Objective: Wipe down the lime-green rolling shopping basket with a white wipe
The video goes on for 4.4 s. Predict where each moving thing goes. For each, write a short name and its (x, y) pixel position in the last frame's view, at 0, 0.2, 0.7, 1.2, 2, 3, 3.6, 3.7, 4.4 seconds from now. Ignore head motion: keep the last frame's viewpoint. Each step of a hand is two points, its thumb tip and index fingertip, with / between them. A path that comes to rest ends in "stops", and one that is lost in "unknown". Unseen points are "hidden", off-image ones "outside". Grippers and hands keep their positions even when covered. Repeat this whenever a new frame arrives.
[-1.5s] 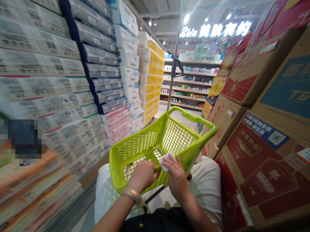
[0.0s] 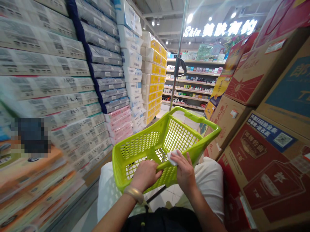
white wipe: (173, 157) (169, 159) (164, 163) (170, 160) (168, 160) (176, 153) (185, 152) (180, 153) (178, 155)
left hand: (161, 171)/(156, 171) (161, 170)/(156, 171) (161, 171)/(156, 170) (161, 171)/(157, 171) (161, 171)/(156, 171) (151, 168)/(145, 169) (168, 165)/(167, 155) (169, 164)/(166, 159) (166, 161)/(163, 160)
right hand: (178, 165)/(168, 159) (175, 166)/(165, 161) (172, 169)/(162, 164) (172, 166)/(163, 159) (172, 166)/(162, 160) (181, 160)/(170, 153) (186, 158)/(177, 150) (184, 159)/(174, 151) (183, 161)/(173, 154)

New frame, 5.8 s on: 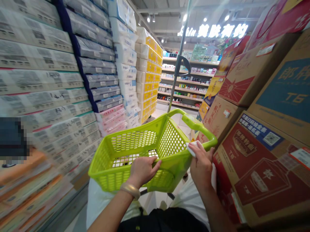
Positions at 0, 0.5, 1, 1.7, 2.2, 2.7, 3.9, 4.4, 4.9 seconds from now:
lime-green rolling shopping basket: (150, 152) (150, 151) (152, 150) (158, 145) (165, 139) (162, 134) (161, 137) stops
white wipe: (192, 148) (188, 147) (193, 144) (203, 140) (205, 137) (186, 133) (177, 152) (174, 155) (167, 156)
left hand: (160, 161)/(153, 166) (160, 159)/(154, 164) (161, 158)/(155, 162) (156, 146)/(153, 153) (155, 139)/(156, 139) (164, 145)/(166, 133) (169, 154)/(168, 143) (167, 157)/(166, 145) (165, 156)/(163, 141)
right hand: (195, 156)/(186, 147) (191, 153)/(182, 147) (196, 149)/(187, 144) (206, 143)/(198, 140) (207, 139)/(201, 137) (188, 134)/(181, 132) (180, 157)/(172, 152) (178, 160)/(170, 157) (171, 158)/(160, 155)

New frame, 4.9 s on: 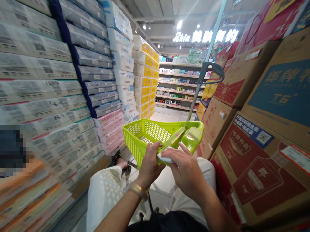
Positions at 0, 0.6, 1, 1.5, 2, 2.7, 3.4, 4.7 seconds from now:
lime-green rolling shopping basket: (159, 140) (160, 142) (160, 142) (161, 143) (163, 142) (166, 143) (165, 142) (164, 141)
white wipe: (165, 158) (170, 162) (178, 166) (185, 162) (187, 158) (188, 158) (198, 154) (181, 145)
left hand: (165, 159)/(162, 144) (165, 164)/(163, 151) (165, 167)/(162, 155) (160, 167)/(161, 155) (157, 165)/(156, 154) (160, 180)/(148, 141) (185, 165)/(178, 159) (170, 169)/(163, 164)
right hand: (169, 160)/(159, 158) (175, 167)/(162, 166) (184, 171)/(174, 168) (188, 168)/(179, 163) (189, 166)/(180, 158) (189, 166)/(181, 157) (198, 160)/(191, 151) (183, 150)/(174, 146)

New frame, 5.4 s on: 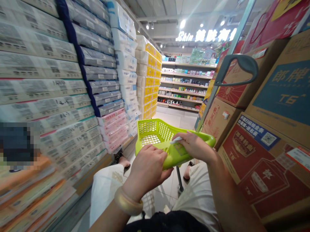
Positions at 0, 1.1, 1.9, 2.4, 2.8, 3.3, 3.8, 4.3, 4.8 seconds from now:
lime-green rolling shopping basket: (165, 141) (165, 142) (165, 142) (165, 143) (165, 143) (164, 143) (162, 145) (158, 142) (159, 142)
white wipe: (177, 139) (190, 148) (199, 146) (194, 149) (190, 150) (181, 153) (195, 148) (192, 148) (185, 150)
left hand: (172, 168)/(164, 164) (168, 168)/(161, 164) (166, 168)/(160, 163) (164, 168)/(158, 163) (163, 169)/(158, 162) (162, 170)/(157, 162) (156, 156)/(149, 143) (188, 162)/(181, 136) (183, 160)/(178, 141)
right hand: (180, 139)/(172, 143) (193, 154)/(184, 148) (199, 151)/(194, 145) (196, 153)/(190, 147) (191, 155)/(184, 148) (185, 158)/(177, 152) (197, 152)/(190, 146) (194, 152)/(187, 146) (191, 155)/(182, 149)

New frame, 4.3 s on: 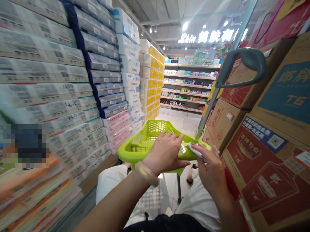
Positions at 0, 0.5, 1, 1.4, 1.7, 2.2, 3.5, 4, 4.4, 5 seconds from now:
white wipe: (195, 150) (188, 152) (194, 150) (192, 151) (188, 155) (184, 157) (190, 160) (203, 160) (204, 162) (201, 161)
left hand: (191, 164)/(184, 137) (186, 161)/(180, 142) (185, 162)/(179, 146) (182, 164)/(177, 146) (180, 164)/(176, 147) (177, 167)/(173, 149) (177, 173)/(172, 153) (175, 165)/(171, 148) (169, 151)/(170, 142) (164, 145)/(165, 144)
right hand: (197, 154)/(189, 148) (193, 157)/(185, 150) (197, 156)/(190, 149) (195, 157)/(187, 149) (193, 160)/(184, 153) (189, 162)/(180, 154) (194, 165)/(186, 160) (204, 165)/(198, 160) (205, 166)/(199, 161) (203, 166)/(196, 161)

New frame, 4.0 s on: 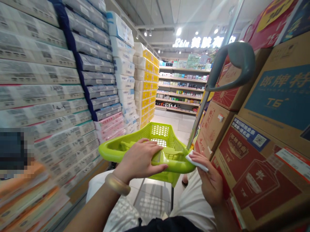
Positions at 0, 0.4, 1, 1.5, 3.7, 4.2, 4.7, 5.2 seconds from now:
white wipe: (196, 161) (196, 163) (194, 162) (187, 159) (168, 158) (168, 158) (166, 160) (162, 161)
left hand: (168, 167)/(164, 150) (162, 153)/(164, 144) (158, 147)/(159, 146) (172, 143)/(171, 135) (161, 165)/(165, 157) unknown
right hand: (196, 166)/(190, 161) (197, 167)/(192, 162) (195, 166)/(189, 161) (188, 164)/(184, 158) (164, 169)/(174, 151) (164, 172)/(162, 176) (168, 168)/(164, 152) (168, 165)/(158, 157)

